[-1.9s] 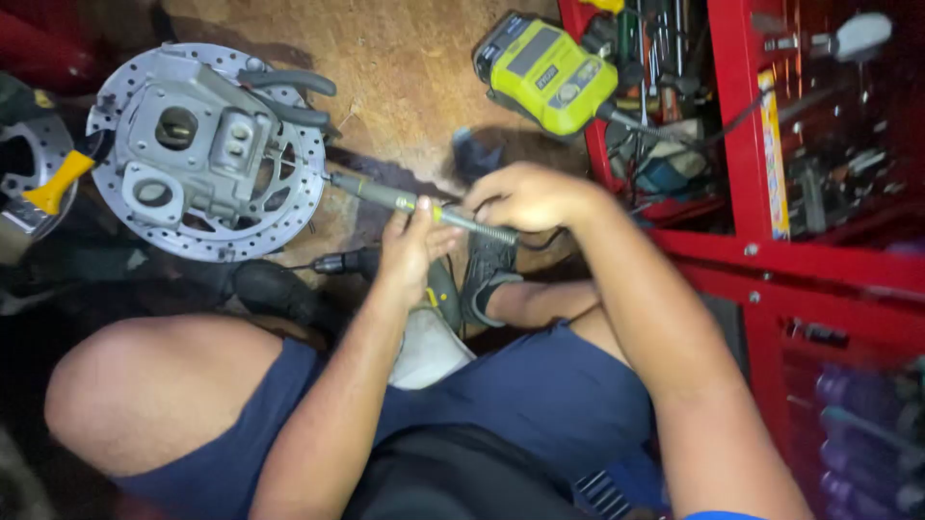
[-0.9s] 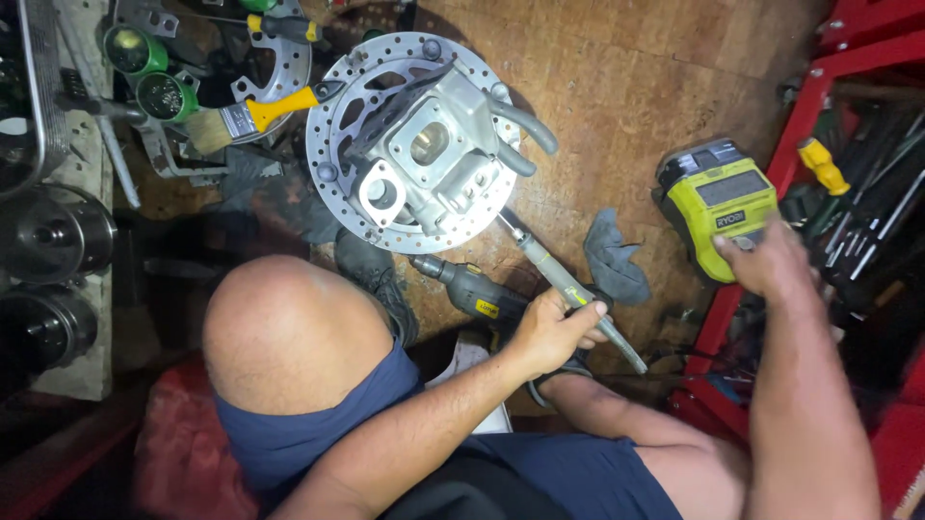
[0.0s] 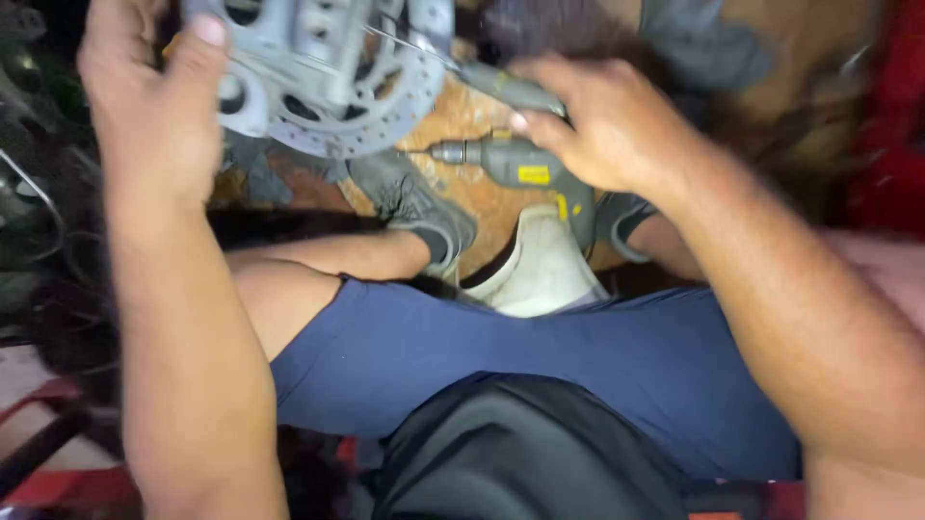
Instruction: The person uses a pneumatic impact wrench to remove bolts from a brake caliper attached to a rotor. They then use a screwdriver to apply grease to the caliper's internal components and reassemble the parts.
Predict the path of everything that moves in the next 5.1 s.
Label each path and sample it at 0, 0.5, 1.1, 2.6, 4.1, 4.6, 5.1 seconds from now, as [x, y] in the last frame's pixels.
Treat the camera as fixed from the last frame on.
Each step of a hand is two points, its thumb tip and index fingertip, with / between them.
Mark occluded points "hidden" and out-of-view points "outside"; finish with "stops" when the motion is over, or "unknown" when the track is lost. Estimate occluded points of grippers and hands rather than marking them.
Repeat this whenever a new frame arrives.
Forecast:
gray rotary tool handpiece: [523, 95] [505, 87] [518, 82] [605, 140] [589, 135] [581, 132] [545, 92]
silver aluminum cylinder head: [289, 51] [274, 38] [273, 22] outside outside outside [341, 22]
left hand: [211, 18]/outside [220, 4]/outside [226, 1]/outside [249, 72]/outside [237, 70]/outside [226, 41]/outside [248, 37]/outside
right hand: [516, 120]/[510, 78] [509, 123]/[499, 73] [524, 108]/[515, 75] [585, 134]/[591, 127] [576, 139]/[590, 143] [557, 137]/[566, 133] [537, 121]/[529, 84]

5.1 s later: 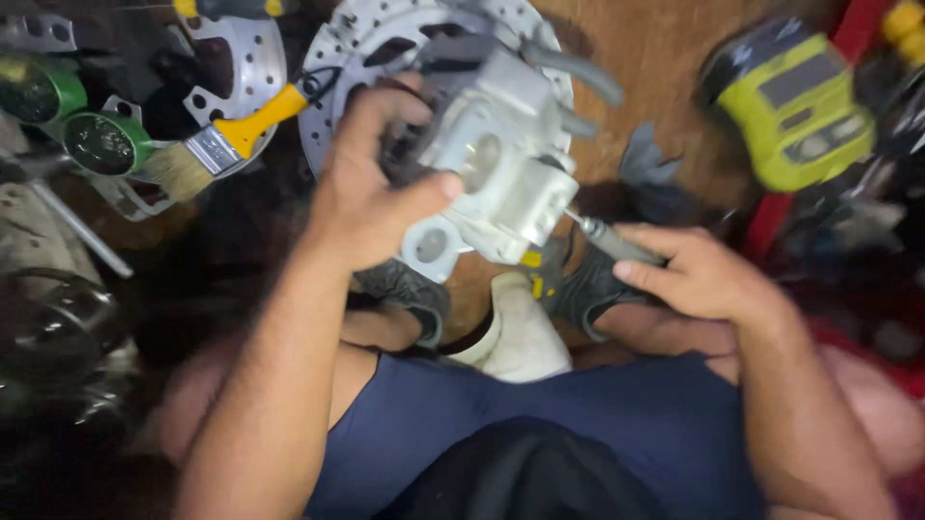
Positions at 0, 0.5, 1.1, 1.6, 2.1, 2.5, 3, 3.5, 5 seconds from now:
gray rotary tool handpiece: [624, 248] [630, 253] [664, 263] [665, 254] stops
silver aluminum cylinder head: [484, 162] [396, 149] [380, 130] [388, 133] [407, 136] [386, 132] [393, 132] [402, 136] [420, 142]
left hand: [452, 187]/[423, 121] [345, 150]/[371, 97] [321, 145]/[347, 142] [341, 149]/[364, 100] [365, 154]/[387, 94] [338, 149]/[361, 91] [348, 149]/[370, 96] [362, 150]/[381, 90] [379, 154]/[403, 101]
right hand: [620, 271]/[604, 234] [655, 305]/[646, 242] [671, 299]/[663, 245] [682, 299]/[672, 239] [684, 297]/[675, 240] [687, 294]/[680, 237] [686, 295]/[673, 234] [682, 296]/[676, 234] [691, 294]/[674, 234]

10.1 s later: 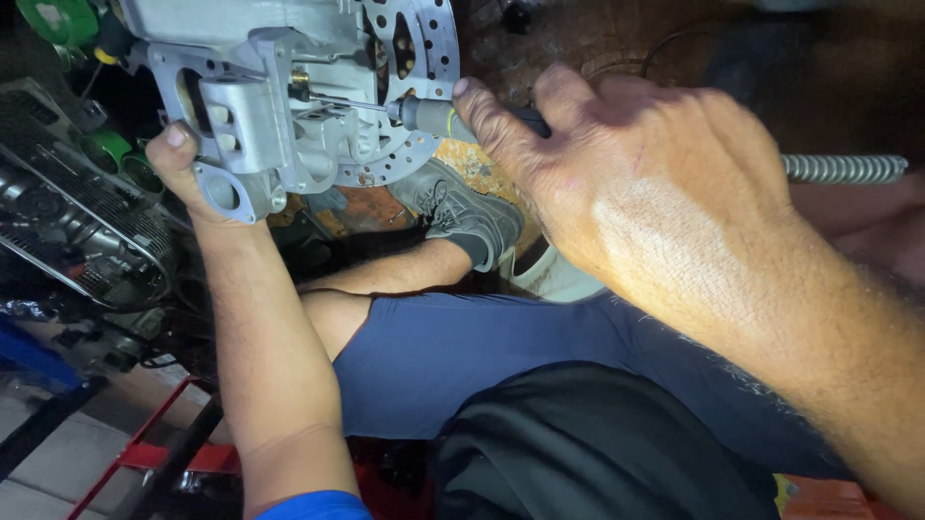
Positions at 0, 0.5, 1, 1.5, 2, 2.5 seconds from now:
gray rotary tool handpiece: [457, 121] [466, 123] [488, 127] [483, 125] [488, 117] [486, 116]
silver aluminum cylinder head: [249, 94] [272, 109] [272, 83] [260, 88] [258, 96] [263, 101]
left hand: [186, 128]/[201, 64] [203, 121]/[224, 76] [219, 116]/[214, 57] [225, 107]/[222, 76] [208, 116]/[203, 61] [201, 126]/[202, 70]
right hand: [552, 173]/[475, 92] [519, 170]/[472, 88] [520, 166]/[480, 85] [510, 163]/[473, 90] [517, 154]/[483, 77] [526, 152]/[480, 85]

